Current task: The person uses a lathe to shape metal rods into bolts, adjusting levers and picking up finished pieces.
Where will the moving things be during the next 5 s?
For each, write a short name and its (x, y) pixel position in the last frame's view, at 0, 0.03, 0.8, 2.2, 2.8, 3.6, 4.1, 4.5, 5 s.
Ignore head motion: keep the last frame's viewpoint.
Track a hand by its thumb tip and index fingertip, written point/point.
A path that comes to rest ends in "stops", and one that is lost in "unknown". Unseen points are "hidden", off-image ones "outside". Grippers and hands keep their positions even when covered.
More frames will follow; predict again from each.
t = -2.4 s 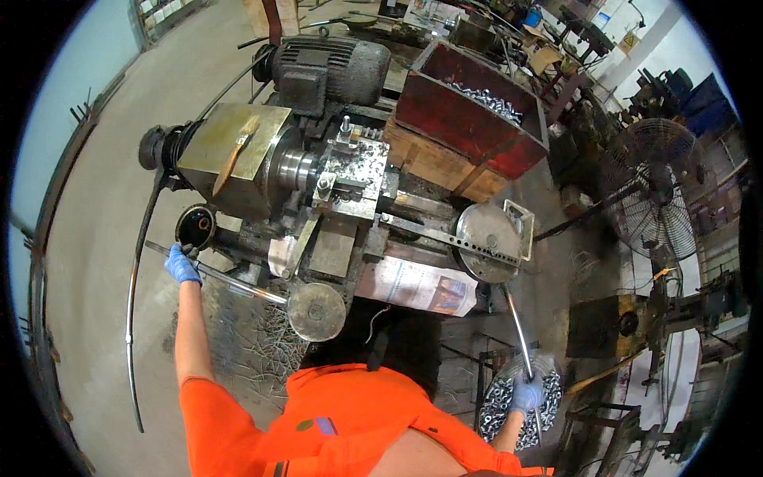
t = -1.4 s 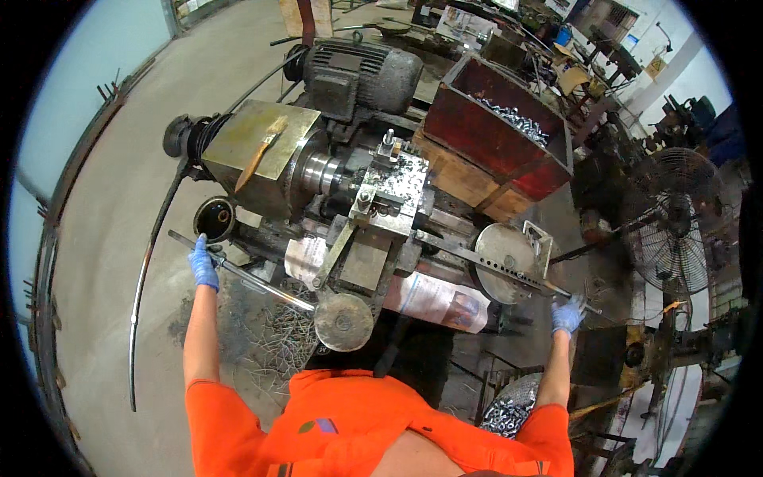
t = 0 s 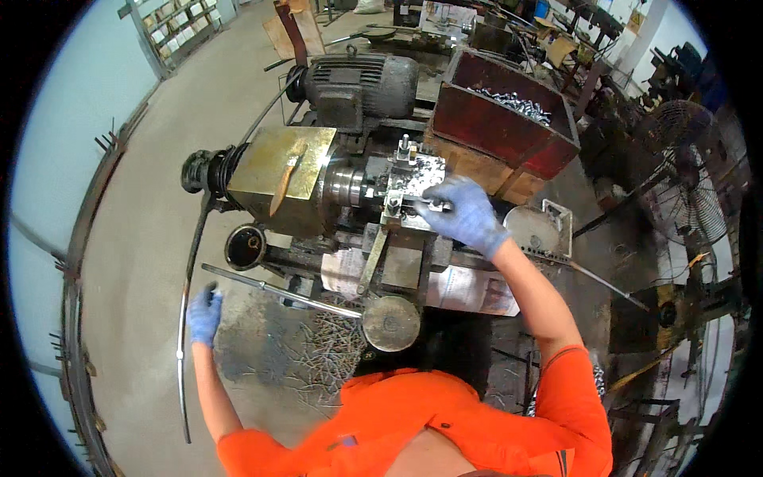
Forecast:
long curved clamp lever: (187, 284) (187, 284) (182, 294) (207, 313) stops
wooden-handled brush: (286, 178) (286, 178) (286, 178) (285, 181) (355, 219) (282, 177) stops
left hand: (218, 296)/(212, 288) (205, 297)/(199, 289) (168, 316)/(178, 332) (296, 200)/(282, 182) (355, 230)/(350, 218) (281, 261)/(273, 248) (330, 273)/(326, 266) (371, 231)/(371, 208) (348, 245)/(342, 244)
right hand: (421, 210)/(429, 200) (410, 207)/(418, 196) (344, 216)/(359, 200) (495, 216)/(502, 197) (518, 284)/(524, 272) (582, 360)/(584, 365) (571, 365)/(578, 367) (576, 366)/(585, 366) (594, 341)/(596, 345)

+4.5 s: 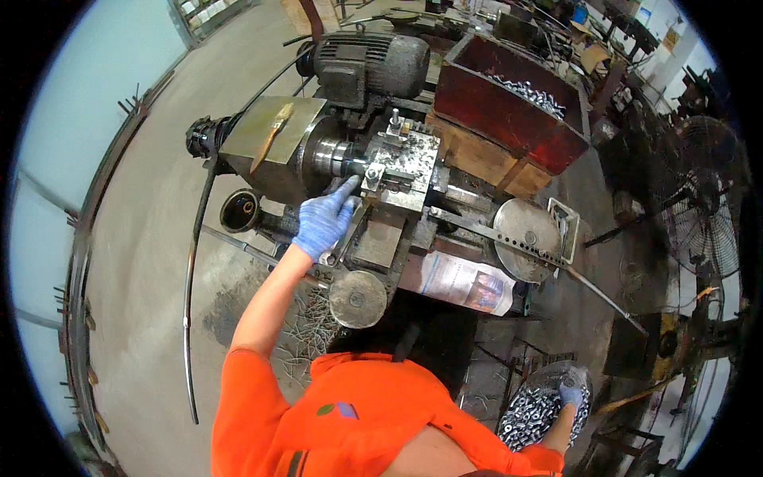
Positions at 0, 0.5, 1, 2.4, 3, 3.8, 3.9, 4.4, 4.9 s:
long curved clamp lever: (192, 260) (192, 260) (192, 260) (192, 260) (195, 262) (186, 271) (166, 257) (152, 235) (164, 250)
small steel bolt piece: hidden hidden (494, 257) (391, 170) (392, 170) (401, 167) (403, 167) (409, 166) (374, 163)
left hand: (353, 201)/(356, 178) (332, 214)/(327, 212) (387, 241)/(386, 237) (238, 207)/(247, 224) (204, 273)/(195, 277) (190, 304)/(183, 306) (169, 293)/(164, 290) (176, 252)/(173, 247) (278, 261)/(275, 258)
right hand: (562, 383)/(572, 385) (583, 360)/(586, 366) (457, 300)/(462, 272) (343, 208)/(360, 188) (344, 185)/(363, 173) (344, 179)/(370, 169) (344, 178)/(371, 168) (350, 169)/(370, 162) (560, 251)/(568, 250)

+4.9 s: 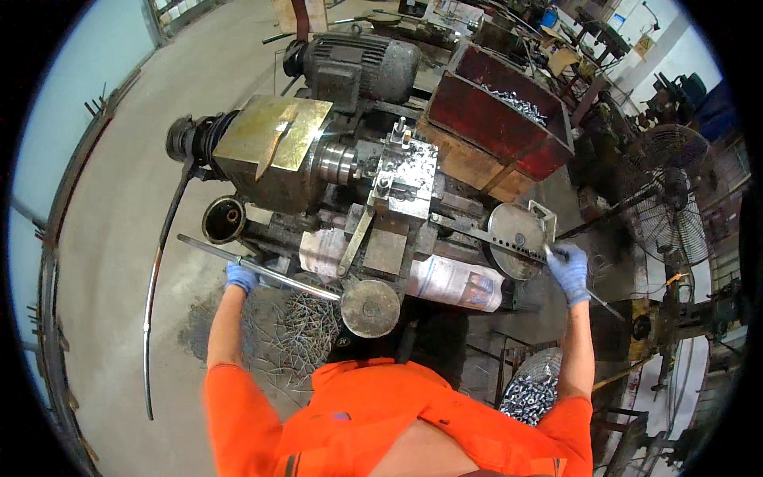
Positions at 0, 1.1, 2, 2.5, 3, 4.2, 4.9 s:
chrome feed lever with large disc: (593, 296) (558, 328) (554, 328) (553, 330) stops
left hand: (263, 270)/(260, 267) (209, 234)/(216, 237) (209, 234)/(213, 236) stops
right hand: (548, 251)/(555, 249) (566, 374)/(572, 378) (562, 383)/(568, 387) (561, 384)/(566, 388) (559, 388)/(564, 390) (554, 391)/(563, 394) (551, 393)/(560, 396)

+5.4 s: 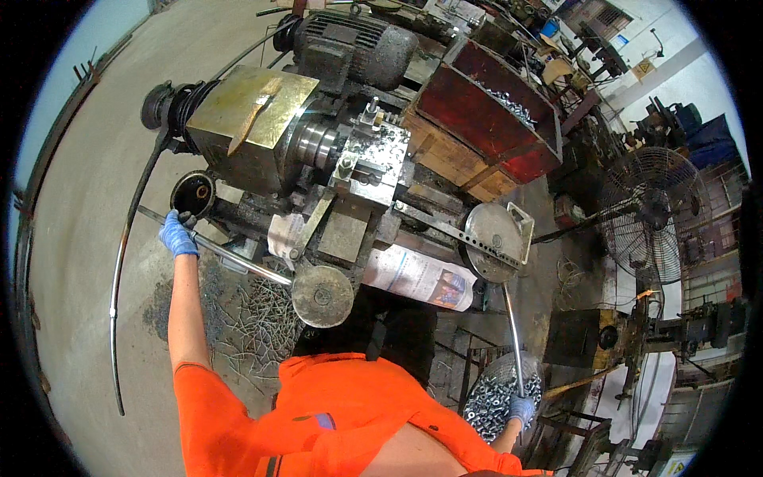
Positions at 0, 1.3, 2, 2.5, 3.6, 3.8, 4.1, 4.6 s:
long curved clamp lever: (120, 253) (120, 253) (120, 253) (120, 253) (120, 253) (120, 253) (125, 242) (149, 239)
chrome feed lever with large disc: (514, 334) (514, 336) (550, 268) (557, 275) stops
left hand: (174, 208)/(176, 211) (171, 211)/(176, 213) (175, 215)/(181, 219) (237, 248)/(227, 251) (171, 270)/(167, 261) (141, 253)/(138, 243) (114, 259)/(111, 264) (160, 273)/(141, 268)
right hand: (513, 396)/(523, 400) (510, 361)/(523, 362) (535, 271)/(555, 265) (488, 324)/(495, 324) (300, 219)/(309, 190) (348, 173)/(365, 157) (317, 170)/(345, 157) (311, 169)/(333, 161)

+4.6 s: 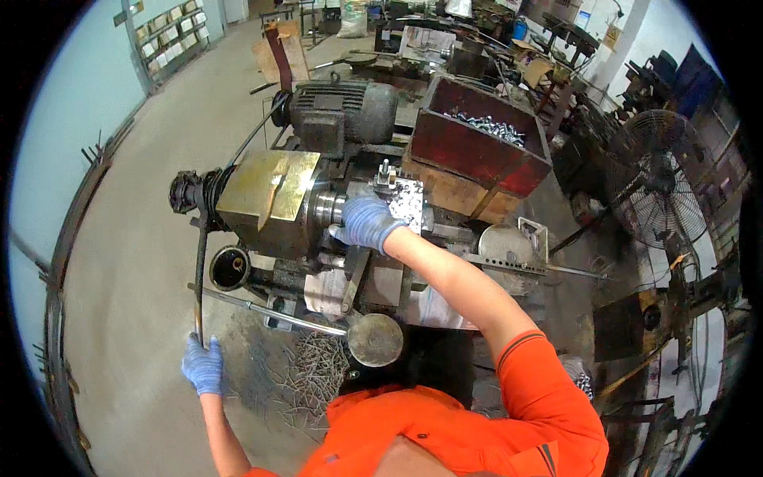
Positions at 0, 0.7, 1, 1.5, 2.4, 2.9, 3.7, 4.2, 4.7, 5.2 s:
wooden-handled brush: (272, 193) (272, 193) (270, 203) (333, 228) (272, 190) (276, 196) stops
small steel bolt piece: hidden hidden hidden hidden hidden hidden hidden (540, 316) (359, 212) (344, 213)
left hand: (211, 339)/(193, 336) (244, 243)/(220, 224) (270, 230)/(255, 210) (321, 247)/(318, 233) (266, 218)/(255, 200) (294, 288)/(289, 286) (293, 286)/(289, 285) (301, 295)/(296, 291) (181, 332)/(177, 328) (196, 341)/(203, 345)
right hand: (334, 232)/(353, 221) (459, 169)/(473, 145) (464, 290)/(471, 273) (472, 311)/(478, 301) (502, 335)/(508, 333) (554, 384)/(560, 390) (549, 376)/(556, 382) (542, 320)/(538, 316) (356, 241)/(366, 223) (335, 217)/(355, 213)

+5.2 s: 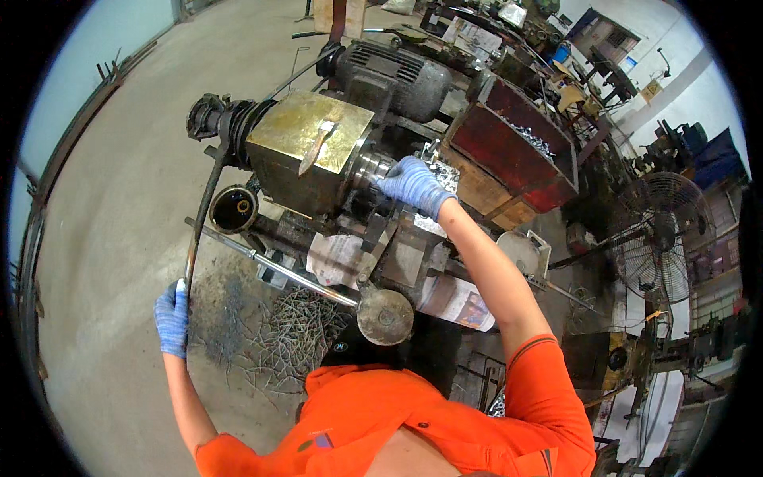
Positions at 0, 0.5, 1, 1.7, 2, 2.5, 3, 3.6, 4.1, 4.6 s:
long curved clamp lever: (190, 265) (187, 284) (143, 251) (157, 228) (204, 251) stops
chrome feed lever with large disc: (571, 297) (571, 297) (571, 297) (571, 297) (571, 297) (567, 296) (554, 328) (537, 353) stops
steel lathe tool carriage: (436, 181) (436, 181) (436, 181) (436, 181) (436, 181) (424, 193) stops
small steel bolt piece: (377, 179) (362, 165) (376, 165) (390, 181) (390, 181) (390, 181) (390, 181) hidden hidden hidden
left hand: (181, 283)/(186, 289) (184, 317)/(175, 318) (135, 288)/(131, 279) (149, 248)/(142, 241) (270, 276)/(260, 275) (233, 266)/(226, 261) (206, 222)/(210, 232) (213, 223)/(215, 226) stops
right hand: (370, 180)/(387, 182) (356, 165)/(370, 167) (372, 171)/(379, 173) (396, 173)/(405, 167) (510, 246)/(516, 244) (555, 295)/(563, 289) (551, 331)/(557, 335) (543, 402)/(550, 407) stops

